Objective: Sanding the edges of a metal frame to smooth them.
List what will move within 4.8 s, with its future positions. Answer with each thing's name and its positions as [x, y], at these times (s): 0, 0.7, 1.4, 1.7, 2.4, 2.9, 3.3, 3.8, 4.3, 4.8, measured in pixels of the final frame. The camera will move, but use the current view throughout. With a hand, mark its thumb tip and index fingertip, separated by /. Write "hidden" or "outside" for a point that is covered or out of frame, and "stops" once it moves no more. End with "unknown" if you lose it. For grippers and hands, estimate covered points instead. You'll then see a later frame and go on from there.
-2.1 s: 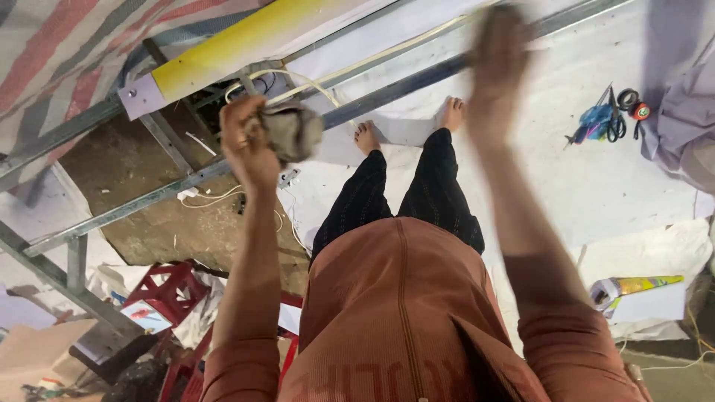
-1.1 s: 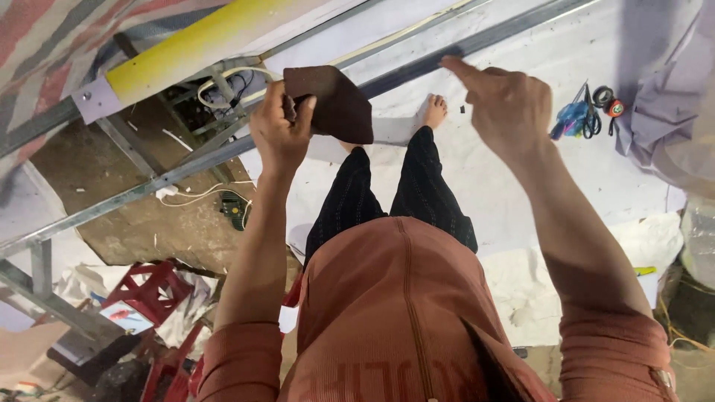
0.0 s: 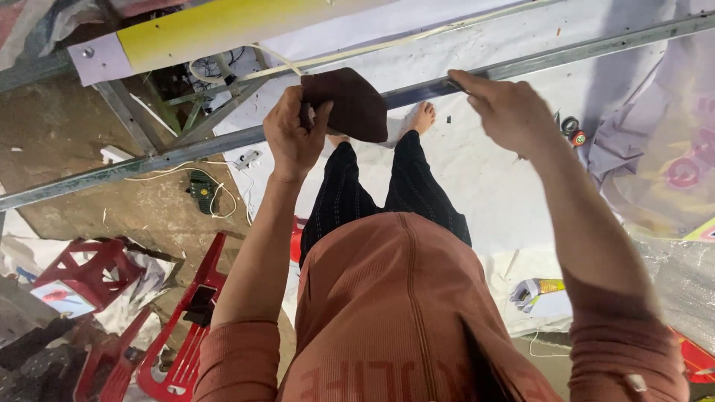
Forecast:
dark brown sandpaper sheet: [347, 104] [350, 104] [341, 105] [253, 127] [257, 124] [259, 127] stops
small thin metal tool: [459, 87] [464, 94] [449, 65] [440, 64] [413, 91] [394, 110] [382, 111] [390, 111] stops
left hand: [326, 101]/[309, 102] [329, 102]/[309, 108] [317, 107]/[307, 99] [233, 128]/[223, 126] [232, 128]/[222, 125] [235, 129]/[223, 139] [237, 129]/[226, 124] [238, 128]/[226, 131] [241, 129]/[227, 131] [239, 130]/[228, 117]
right hand: [473, 97]/[451, 70] [471, 102]/[453, 68] [445, 82]/[455, 79] [451, 77]/[454, 84] [433, 88]/[422, 64] [404, 114]/[393, 87] [393, 116]/[393, 90] [400, 116]/[392, 90] [404, 121]/[392, 86] [401, 125]/[391, 83]

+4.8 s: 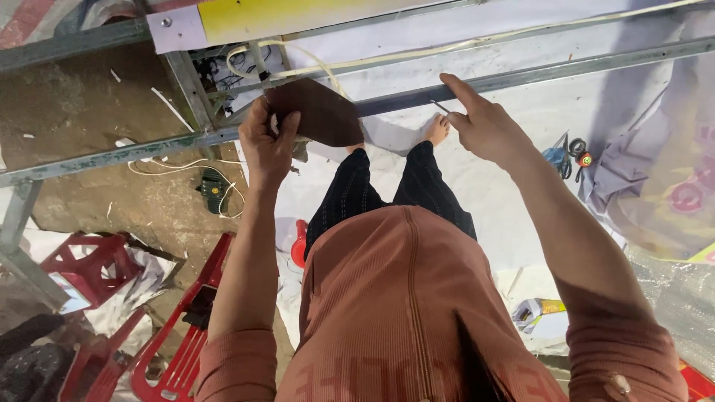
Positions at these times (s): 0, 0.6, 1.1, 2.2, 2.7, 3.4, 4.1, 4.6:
small thin metal tool: [441, 107] [433, 92] [437, 108] [442, 106] [441, 100] [449, 102] [448, 101] [450, 94]
left hand: [294, 112]/[285, 99] [289, 113]/[278, 113] [293, 113]/[283, 107] [297, 116]/[286, 120] [298, 113]/[285, 121] [301, 107]/[285, 105] [305, 109]/[289, 112] [308, 111]/[290, 112]
right hand: [454, 115]/[444, 76] [439, 104]/[440, 80] [450, 117]/[442, 82] [455, 117]/[447, 76] [455, 108]/[450, 90] [463, 105]/[446, 86] stops

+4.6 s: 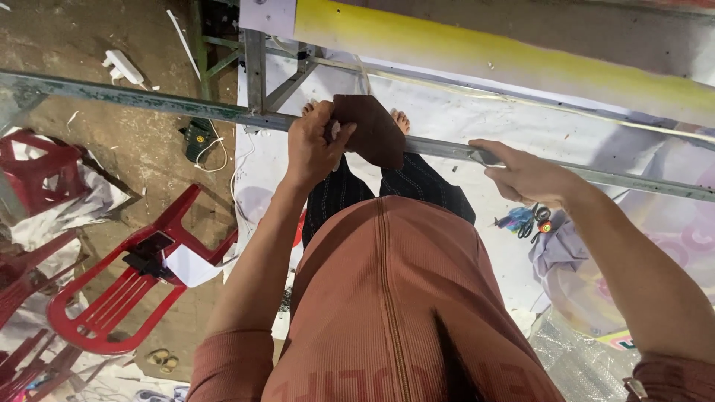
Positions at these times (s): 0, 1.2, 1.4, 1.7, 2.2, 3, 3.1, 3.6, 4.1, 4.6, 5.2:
dark brown sandpaper sheet: [370, 130] [370, 127] [369, 128] [370, 129] [365, 128] [237, 84] [185, 54] [149, 69] [225, 131] [255, 182] [279, 192]
crumpled grey-beige rag: [335, 154] [343, 158] [343, 159] [343, 160] [338, 162] [229, 133] [201, 111] [174, 117] [183, 148] hidden hidden
small thin metal tool: [481, 160] [476, 165] [472, 162] [471, 143] [459, 148] hidden hidden hidden [323, 168] [314, 165] [301, 162]
left hand: [353, 127]/[336, 122] [350, 122]/[335, 119] [350, 121]/[337, 119] [351, 120]/[339, 116] [348, 122]/[334, 118] [210, 69]/[185, 51] [144, 43]/[121, 27] [114, 47]/[102, 42] [207, 122]/[197, 116] [252, 171]/[260, 161] [266, 185]/[268, 169]
right hand: [494, 174]/[478, 150] [486, 176]/[484, 145] [483, 172]/[475, 150] [474, 156]/[468, 146] [457, 154]/[464, 153] [471, 203]/[481, 188] [460, 189]/[470, 168] [339, 165]/[332, 133] [323, 182]/[322, 163] [272, 171]/[278, 162] [272, 187]/[279, 173]

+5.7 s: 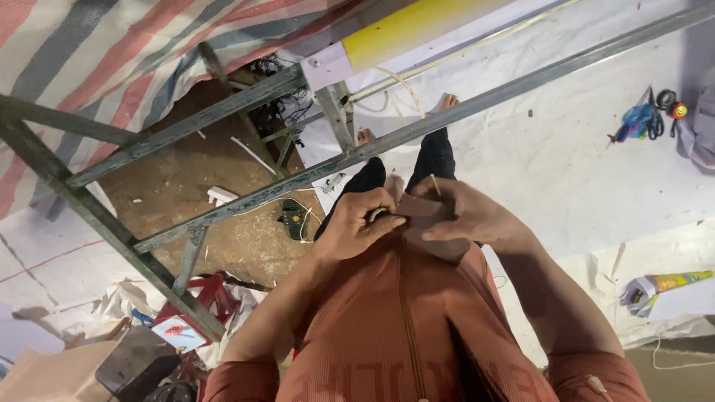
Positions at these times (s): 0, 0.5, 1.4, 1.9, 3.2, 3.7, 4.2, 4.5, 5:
dark brown sandpaper sheet: [430, 223] [419, 137] [474, 115] [702, 33] hidden outside [708, 26] [676, 32] [516, 83]
crumpled grey-beige rag: hidden [322, 180] [336, 174] [447, 136] [521, 113] [534, 108] [525, 109] [382, 157] [334, 166]
left hand: [402, 217]/[393, 216] [308, 169]/[298, 151] [324, 167]/[319, 151] [443, 122]/[442, 99] [521, 74]/[501, 85] [531, 70]/[512, 84] [510, 75]/[499, 87] [361, 134]/[355, 141] [308, 156]/[305, 151]
right hand: [417, 242]/[414, 211] [406, 140]/[402, 134] [466, 130]/[464, 105] [650, 42]/[675, 4] unknown

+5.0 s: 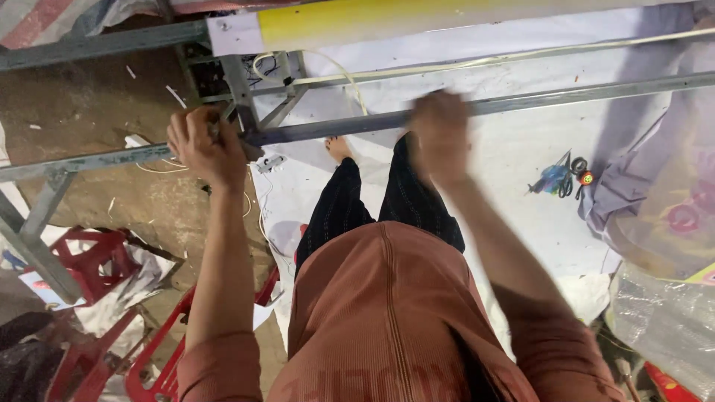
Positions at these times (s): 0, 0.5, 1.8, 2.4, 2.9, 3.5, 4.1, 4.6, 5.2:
dark brown sandpaper sheet: [438, 109] [357, 115] [659, 73] [655, 64] [634, 73] [641, 70] [528, 94] [452, 110] [339, 122]
crumpled grey-beige rag: [244, 140] [241, 143] [455, 107] [510, 91] [490, 126] [475, 126] [473, 118] [350, 131] [258, 131]
small thin metal tool: hidden hidden hidden hidden hidden [606, 92] [504, 114] [420, 131] [324, 165]
left hand: [217, 122]/[212, 114] [221, 120]/[219, 116] [440, 123]/[461, 99] [502, 98]/[522, 88] [512, 108]/[513, 96] [514, 109]/[515, 102] [466, 114]/[488, 71] [316, 117]/[318, 104] [244, 124]/[244, 107]
right hand: [426, 111]/[422, 108] [350, 130]/[360, 133] [648, 83]/[640, 84] [630, 84]/[623, 71] [598, 91]/[607, 82] [600, 91]/[611, 73] [521, 105]/[520, 93] [434, 126]/[434, 124] [329, 173]/[309, 139]

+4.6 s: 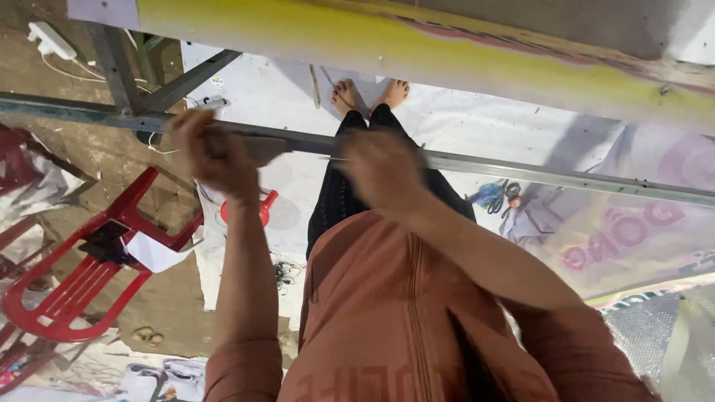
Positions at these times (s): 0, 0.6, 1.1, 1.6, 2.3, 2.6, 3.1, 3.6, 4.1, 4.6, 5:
dark brown sandpaper sheet: [374, 147] [251, 125] [258, 135] [313, 141] [572, 178] [693, 191] [693, 194] [710, 189] outside outside outside
crumpled grey-beige rag: [251, 147] [140, 118] [136, 120] [141, 122] [417, 150] [412, 151] [392, 146] hidden hidden hidden hidden
small thin metal tool: [336, 160] [225, 168] [242, 160] [290, 165] [558, 194] [648, 203] [643, 202] [659, 194] outside outside outside
left hand: [215, 121]/[215, 111] [125, 104]/[121, 88] [122, 107]/[115, 93] [115, 96]/[118, 91] [411, 141]/[422, 140] [405, 149]/[422, 135] [388, 140]/[407, 128] [508, 174]/[523, 165] [637, 199]/[607, 176] [590, 183]/[584, 175] outside
right hand: [352, 159]/[354, 156] [230, 176]/[210, 137] [229, 169]/[246, 115] [299, 136]/[309, 136] [563, 174]/[558, 161] [665, 185]/[674, 189] [662, 188]/[663, 183] [669, 186]/[679, 178] outside outside outside

